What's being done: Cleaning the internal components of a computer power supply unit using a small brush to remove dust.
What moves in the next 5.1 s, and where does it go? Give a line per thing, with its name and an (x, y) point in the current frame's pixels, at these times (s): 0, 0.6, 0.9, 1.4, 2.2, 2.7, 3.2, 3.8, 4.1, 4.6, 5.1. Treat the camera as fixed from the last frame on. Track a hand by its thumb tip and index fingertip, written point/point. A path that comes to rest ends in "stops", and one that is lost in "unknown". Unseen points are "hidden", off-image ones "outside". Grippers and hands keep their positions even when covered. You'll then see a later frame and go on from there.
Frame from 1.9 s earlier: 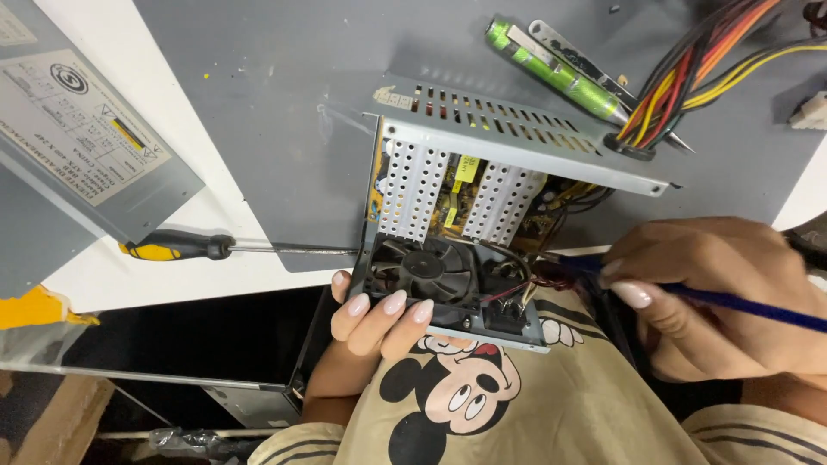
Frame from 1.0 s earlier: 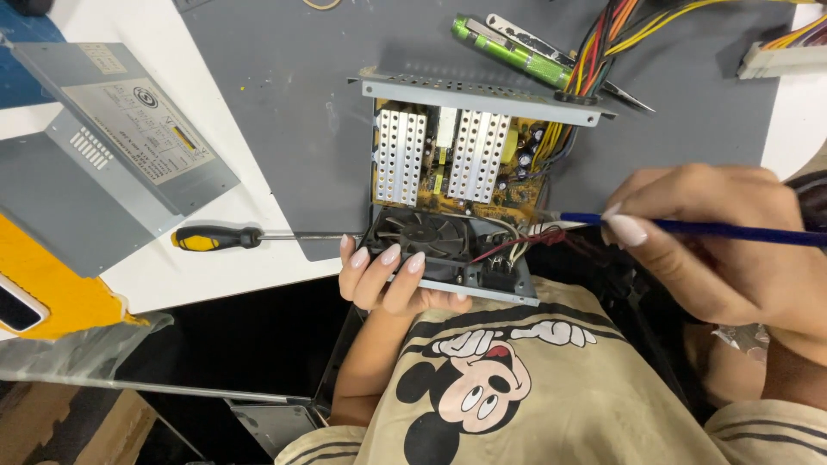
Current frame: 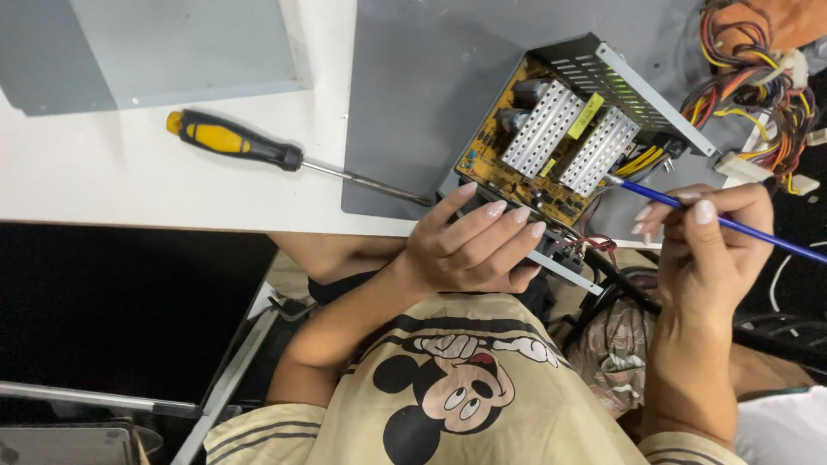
blue-handled small brush: (717, 220) (711, 246) (698, 261) (673, 279) (689, 268) (727, 254) (713, 233) (726, 215) (721, 224) (711, 222) (714, 248)
open computer power supply unit: (562, 158) (580, 170) (597, 170) (593, 178) (572, 179) (569, 179) (598, 185) (598, 189) (621, 194) (659, 198) (662, 195)
left hand: (538, 271)/(540, 230) (543, 272)/(543, 231) (552, 277)/(542, 228) (559, 283)/(540, 230) (547, 286)/(531, 232) (545, 285)/(526, 236) (572, 283)/(561, 243) (582, 284)/(565, 244) (608, 302)/(591, 247) (639, 288)/(633, 242) (647, 292)/(626, 236)
right hand: (698, 206)/(700, 208) (686, 225)/(697, 234) (670, 234)/(666, 236) (666, 255)/(659, 252) (686, 249)/(677, 244) (718, 237)/(703, 243) (707, 216)/(697, 212) (730, 196)/(709, 203) (728, 205)/(706, 211) (707, 206)/(693, 217) (711, 235)/(694, 243)

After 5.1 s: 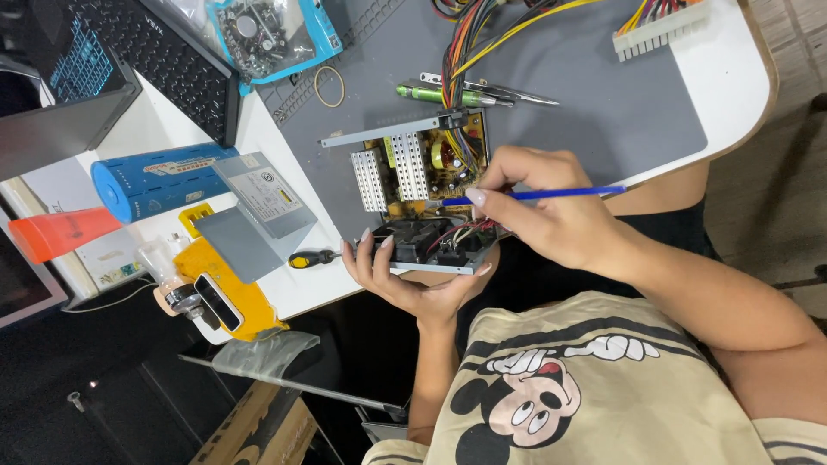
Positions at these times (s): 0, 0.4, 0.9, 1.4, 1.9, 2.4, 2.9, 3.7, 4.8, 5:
blue-handled small brush: (521, 196) (532, 170) (508, 145) (506, 150) (485, 180) (497, 210) (491, 215) (523, 169) (532, 207) (530, 206)
left hand: (494, 264)/(393, 239) (494, 267)/(393, 239) (494, 244)/(393, 240) (493, 250)/(392, 238) (486, 256)/(392, 240) (486, 256)/(390, 240) (481, 263)/(389, 239) (486, 259)/(388, 239) stops
right hand: (473, 197)/(476, 208) (481, 160)/(487, 171) (457, 137)/(484, 148) (450, 147)/(477, 156) (448, 164)/(460, 170) (453, 198)/(467, 203) (460, 200)/(471, 206) (466, 163)/(478, 170) (480, 204)/(491, 213) (487, 188)/(503, 202)

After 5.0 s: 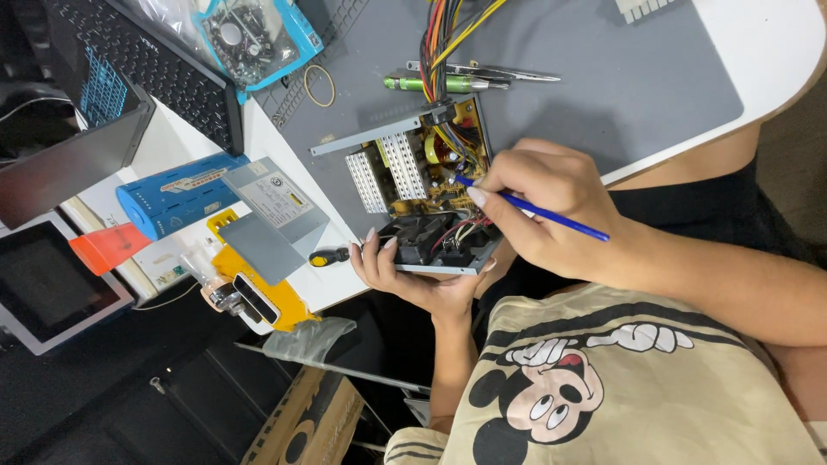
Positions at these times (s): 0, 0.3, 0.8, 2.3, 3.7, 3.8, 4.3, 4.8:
blue-handled small brush: (523, 204) (526, 188) (536, 180) (511, 166) (537, 144) (542, 151) (572, 129) (555, 117)
open computer power supply unit: (419, 186) (420, 183) (419, 185) (415, 185) (419, 181) (417, 179) (422, 172) (432, 171)
left hand: (492, 262)/(394, 246) (492, 261)/(396, 245) (495, 250)/(393, 238) (421, 227)/(393, 235) (449, 212)/(397, 226) (477, 216)/(398, 226) (495, 244)/(396, 219) (501, 244)/(397, 218)
right hand: (475, 190)/(495, 202) (479, 178)/(500, 188) (478, 166)/(498, 179) (456, 160)/(462, 159) (478, 143)/(484, 138) (483, 159)/(481, 153) (512, 144)/(524, 163) (493, 123)/(488, 134)

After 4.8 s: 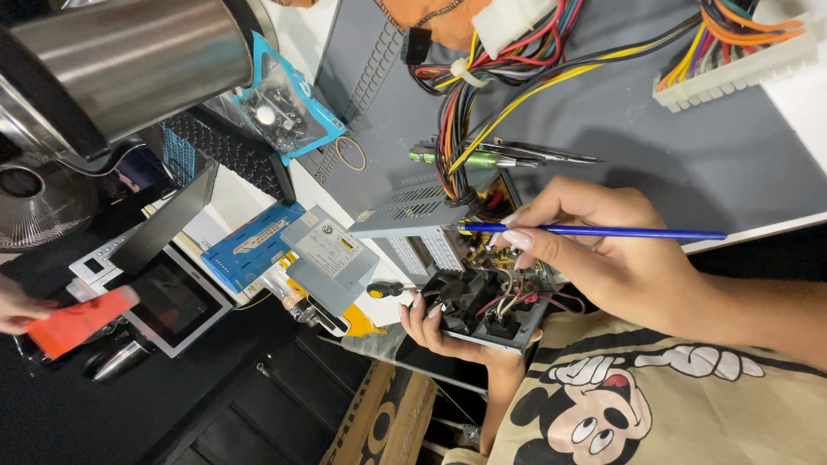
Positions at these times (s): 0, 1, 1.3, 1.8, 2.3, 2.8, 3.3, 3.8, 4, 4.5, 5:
blue-handled small brush: (584, 230) (592, 284) (586, 343) (505, 298) (504, 359) (456, 354) (496, 341) (487, 313) (485, 285) (495, 323) (519, 299)
open computer power supply unit: (463, 261) (456, 261) (454, 262) (429, 271) (435, 259) (441, 251) stops
left hand: (538, 338)/(433, 311) (539, 334)/(437, 314) (514, 316)/(435, 317) (482, 352)/(424, 318) (483, 348)/(438, 312) (477, 346)/(440, 325) (456, 340)/(440, 325) stops
right hand: (515, 241)/(513, 244) (524, 275)/(529, 271) (522, 317)/(533, 311) (496, 301)/(507, 302) (502, 352)/(501, 336) (455, 354)/(465, 328) (481, 384)/(505, 351) (471, 323)/(503, 308) (467, 291)/(501, 283) (472, 340)/(514, 323) (500, 304)/(537, 296)

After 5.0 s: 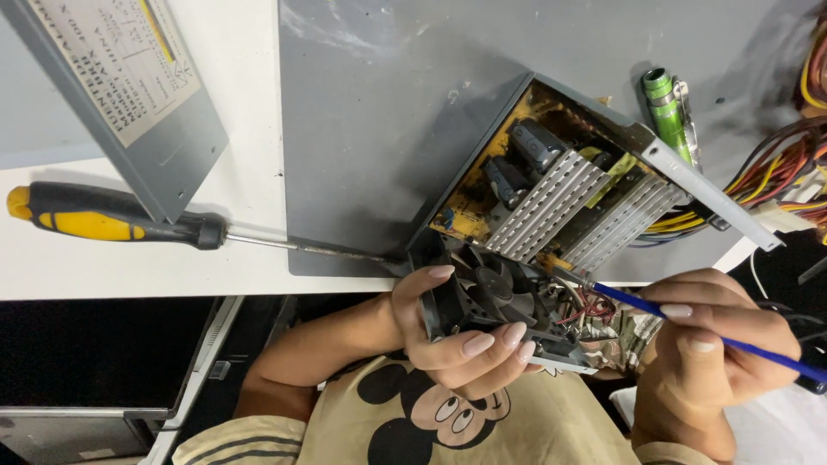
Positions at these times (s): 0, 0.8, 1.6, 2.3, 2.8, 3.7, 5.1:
blue-handled small brush: (691, 324) (624, 363) (622, 365) (626, 372) (619, 367) (631, 372) (660, 376)
left hand: (525, 371)/(524, 344) (525, 343)/(533, 344) (528, 365)/(528, 347) (524, 366)/(526, 348) (525, 353)/(527, 349) (521, 364)/(533, 349) (514, 349)/(528, 354)
right hand: (700, 330)/(691, 321) (595, 385)/(605, 351) (595, 382)/(612, 357) (598, 396)/(610, 361) (582, 382)/(594, 347) (628, 398)/(627, 362) (632, 372)/(664, 345)

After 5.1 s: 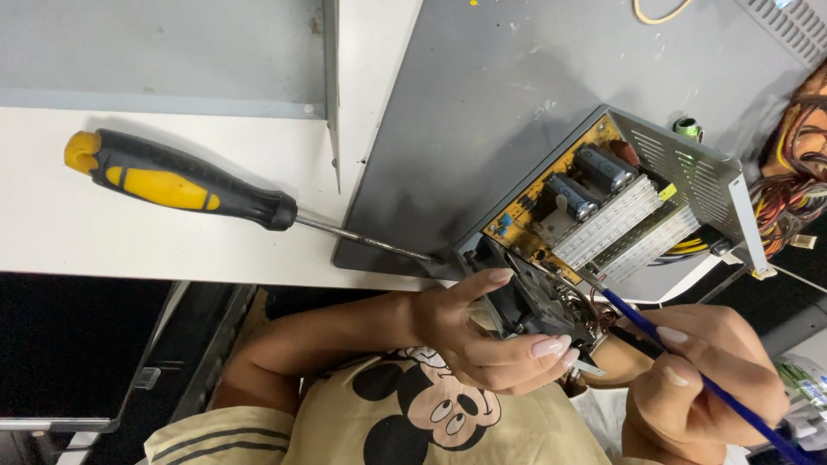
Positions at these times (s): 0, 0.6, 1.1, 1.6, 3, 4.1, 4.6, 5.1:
blue-handled small brush: (691, 368) (666, 383) (692, 384) (626, 382) (659, 420) (672, 425) (666, 410) (668, 407)
open computer power supply unit: (601, 235) (601, 236) (601, 236) (601, 238) (612, 251) (592, 241) (594, 245) (608, 235)
left hand: (549, 348)/(569, 351) (548, 345)/(568, 351) (547, 347)/(570, 351) (548, 356)/(568, 353) (552, 370)/(572, 363) (549, 361)/(565, 363) (546, 367)/(565, 365) (554, 358)/(570, 355)
right hand: (674, 364)/(688, 344) (640, 372)/(649, 347) (679, 378)/(685, 355) (604, 391)/(608, 368) (645, 435)/(658, 404) (652, 431)/(656, 388) (646, 398)/(647, 366) (640, 396)/(623, 360)

